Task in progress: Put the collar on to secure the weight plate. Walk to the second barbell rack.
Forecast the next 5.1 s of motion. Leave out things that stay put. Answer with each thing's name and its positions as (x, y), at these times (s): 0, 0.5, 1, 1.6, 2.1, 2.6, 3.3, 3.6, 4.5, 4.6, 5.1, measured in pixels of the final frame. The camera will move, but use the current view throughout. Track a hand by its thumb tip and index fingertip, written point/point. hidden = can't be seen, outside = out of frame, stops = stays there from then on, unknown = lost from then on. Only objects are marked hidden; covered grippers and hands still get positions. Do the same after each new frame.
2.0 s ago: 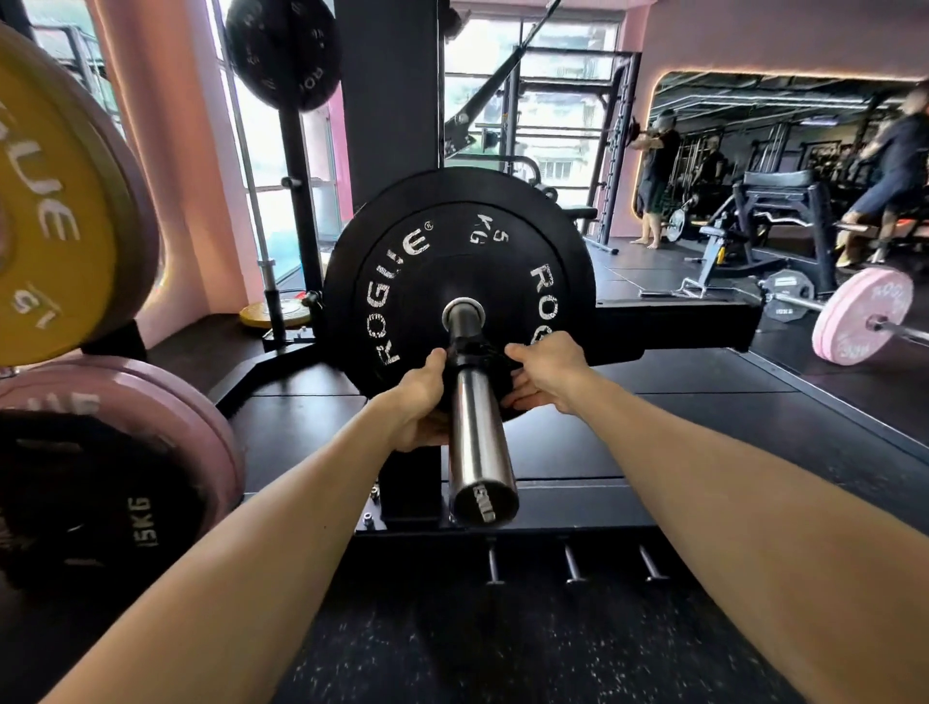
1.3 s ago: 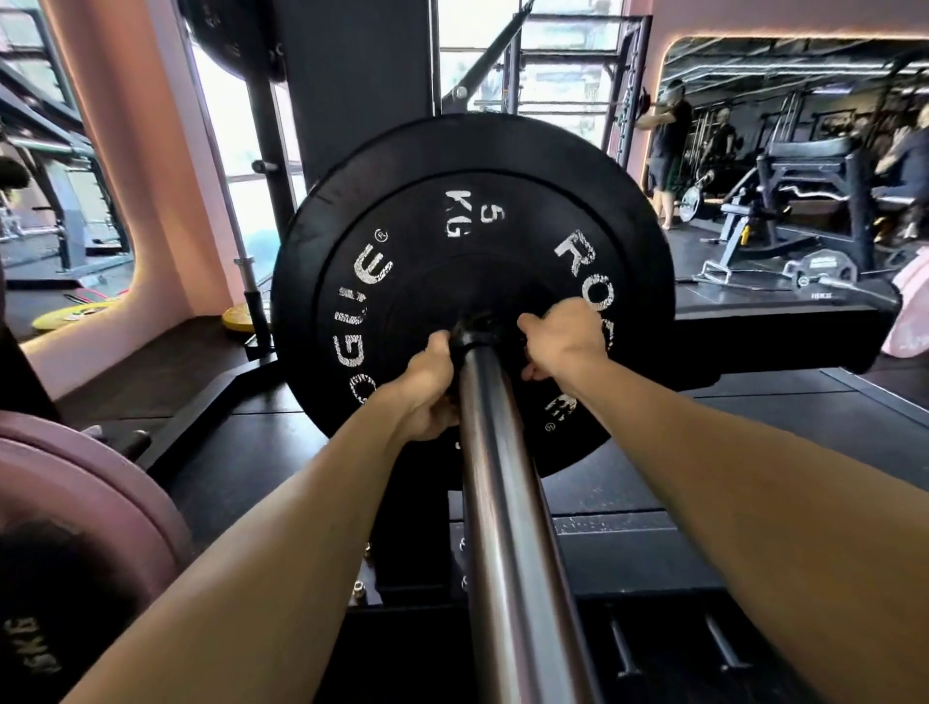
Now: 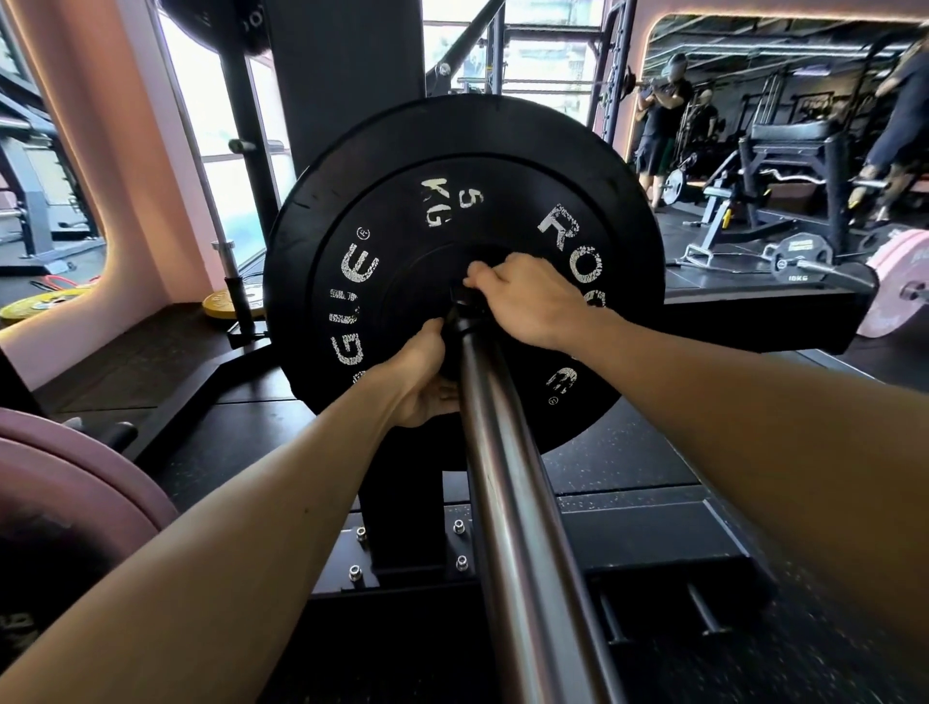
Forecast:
black barbell collar: (467, 315) (481, 323) (477, 324) (493, 306) (493, 306) (493, 306) (493, 306) (493, 306) hidden hidden hidden
left hand: (443, 312)/(482, 353) (481, 288)/(495, 342) (471, 297)/(484, 356) (527, 424)/(490, 373) unknown
right hand: (473, 259)/(474, 296) (501, 331)/(509, 346) (509, 338)/(512, 347) (642, 370)/(632, 381) unknown

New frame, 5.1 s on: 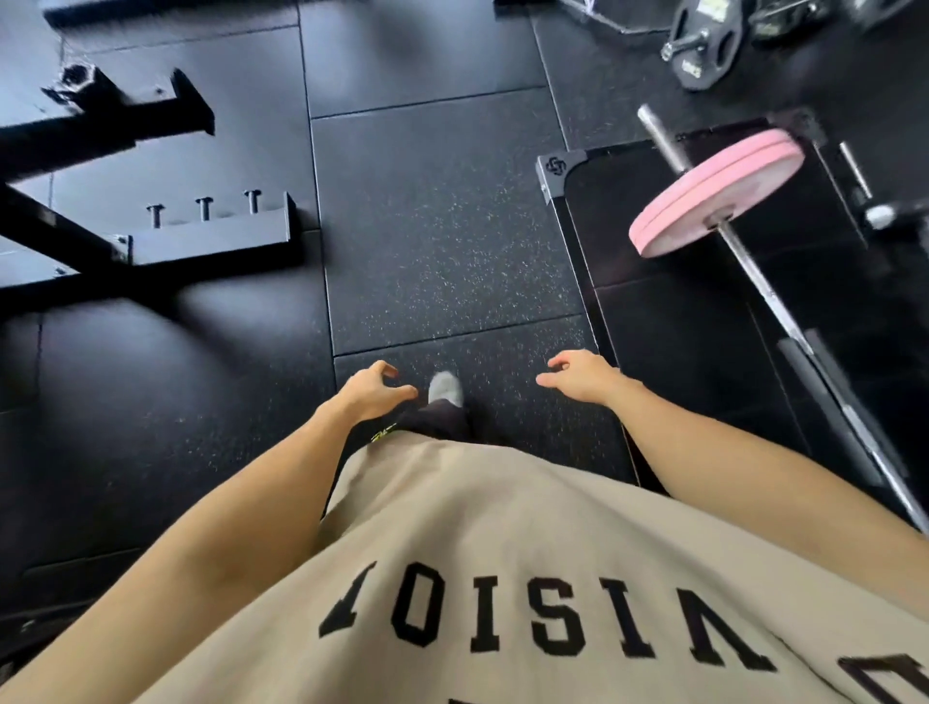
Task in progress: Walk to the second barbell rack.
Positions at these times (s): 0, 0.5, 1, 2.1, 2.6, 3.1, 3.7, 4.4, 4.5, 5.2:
left hand: (416, 384)/(394, 370) (373, 158)/(355, 160) (325, 26)/(310, 40) outside outside outside outside outside outside outside
right hand: (535, 369)/(547, 358) (491, 144)/(502, 146) (424, 7)/(433, 17) outside outside outside outside outside outside outside

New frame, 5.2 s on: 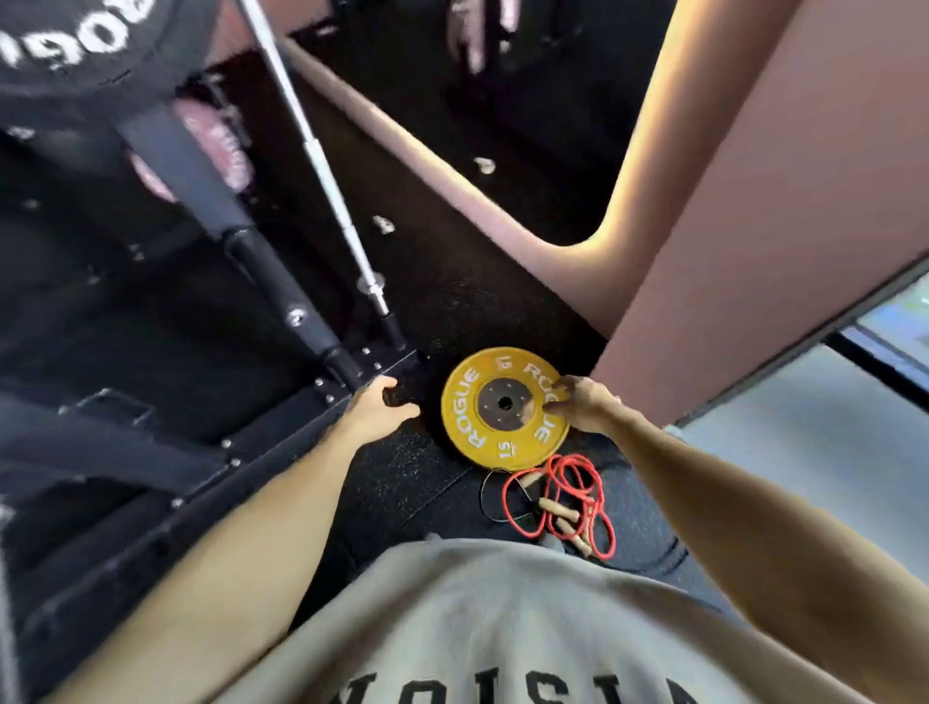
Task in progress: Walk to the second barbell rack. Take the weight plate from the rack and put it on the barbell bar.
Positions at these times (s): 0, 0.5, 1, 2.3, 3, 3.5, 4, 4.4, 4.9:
black Rogue 5 kg weight plate: (87, 36) (87, 36) (87, 36) outside outside outside outside outside outside
left hand: (416, 407)/(395, 386) (271, 357)/(221, 339) outside outside outside unknown
right hand: (538, 408)/(548, 389) (417, 299)/(417, 270) outside outside outside outside unknown

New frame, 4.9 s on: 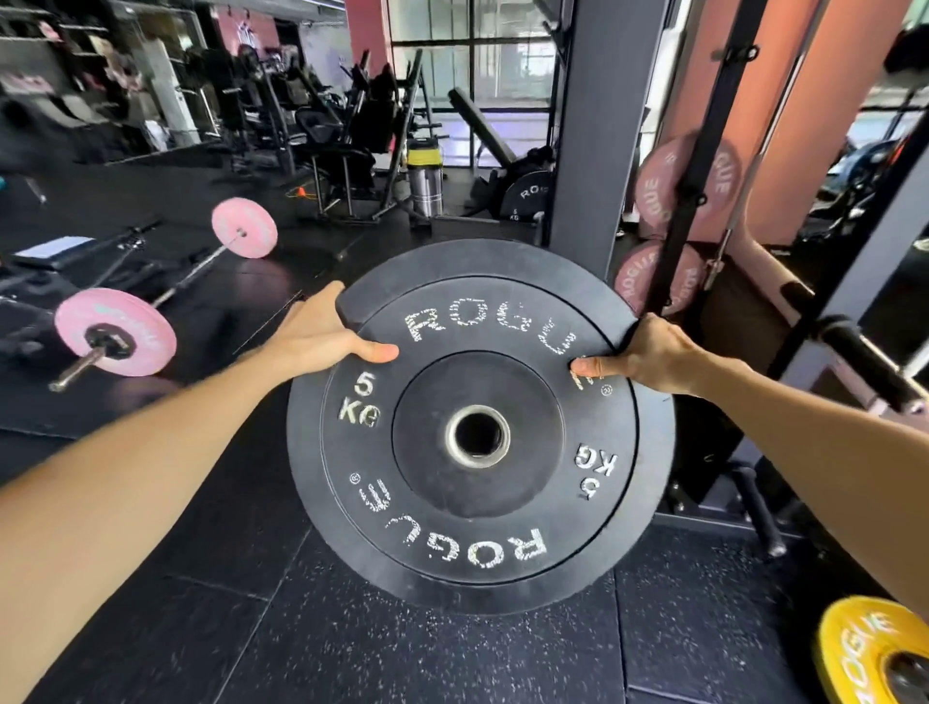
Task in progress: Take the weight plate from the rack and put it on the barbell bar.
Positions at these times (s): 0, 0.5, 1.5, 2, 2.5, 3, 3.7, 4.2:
black Rogue 5 kg weight plate: (479, 430) (476, 541) (487, 545) (489, 535) (489, 525) (500, 465) (515, 380) (515, 385)
left hand: (402, 351)/(365, 311) (417, 503)/(392, 444) (425, 533)/(400, 488) (423, 526)/(398, 486) (426, 530)/(396, 486) (446, 448)/(416, 420) (470, 362)/(447, 338) (460, 383)/(439, 347)
right hand: (568, 374)/(609, 361) (538, 534)/(582, 497) (546, 554)/(586, 524) (548, 541)/(594, 484) (542, 556)/(601, 515) (545, 481)/(598, 438) (553, 377)/(588, 358) (551, 388)/(595, 356)

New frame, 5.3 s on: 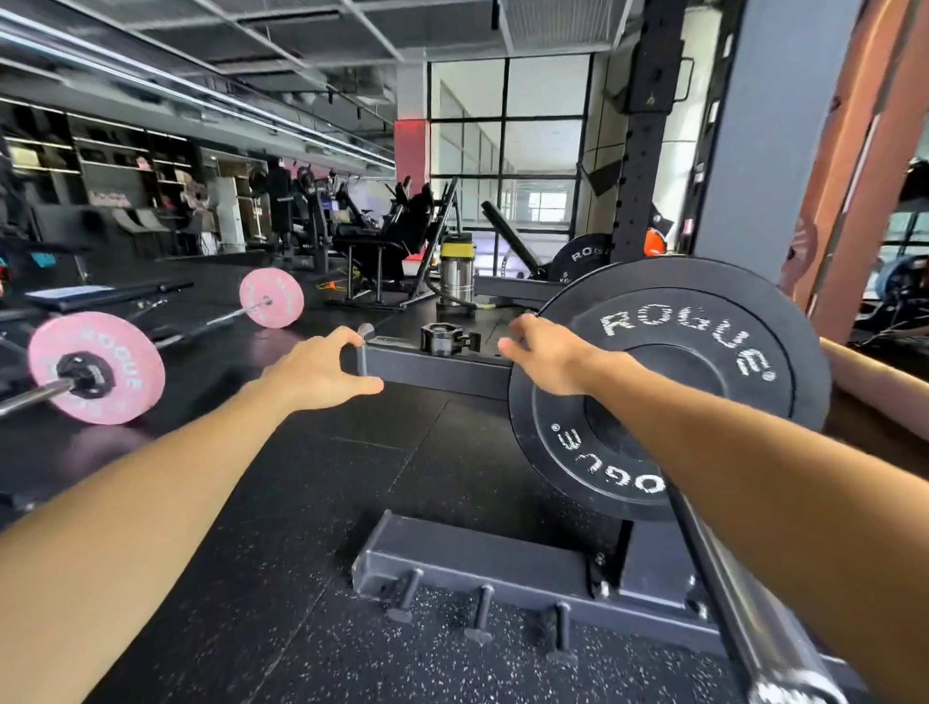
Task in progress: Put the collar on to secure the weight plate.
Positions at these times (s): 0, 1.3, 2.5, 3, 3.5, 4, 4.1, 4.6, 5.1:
black barbell collar: (446, 340) (432, 347) (776, 549) (788, 668) (745, 587) (684, 463) (675, 446) (655, 395) (660, 396)
left hand: (390, 380)/(368, 342) (424, 352)/(422, 348) (750, 488)/(739, 541) (779, 640)/(784, 673) (689, 541)/(668, 545) (643, 436)/(630, 448) (634, 417)/(622, 434) (620, 384)/(614, 396) (627, 380)/(620, 395)
right hand: (500, 335)/(513, 324) (474, 376)/(463, 336) (866, 474)/(850, 547) (870, 615)/(849, 673) (800, 560)/(789, 607) (720, 448)/(727, 473) (707, 431)/(715, 459) (694, 386)/(689, 422) (687, 367)/(689, 387)

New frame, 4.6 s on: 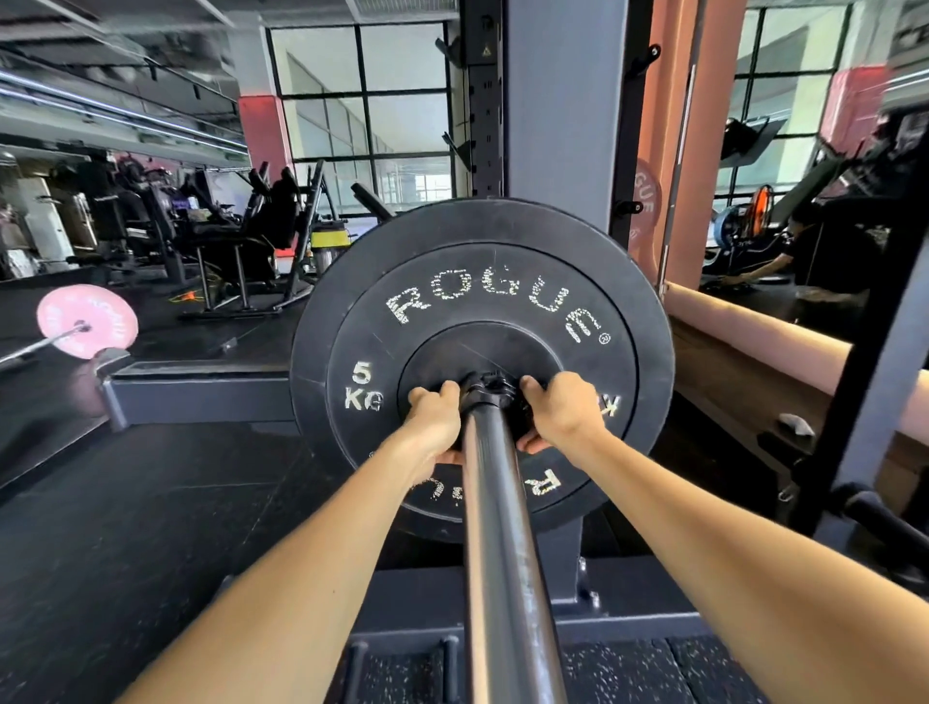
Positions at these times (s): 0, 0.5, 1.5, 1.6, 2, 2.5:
left hand: (446, 386)/(444, 402) (453, 380)/(448, 400) (496, 359)/(469, 395) (493, 363)/(462, 394) (481, 368)/(465, 390) (455, 392)/(453, 411)
right hand: (533, 374)/(530, 425) (516, 353)/(525, 377) (518, 425)/(514, 439) (518, 428)/(514, 442) (528, 438)/(519, 444) (545, 421)/(510, 417)

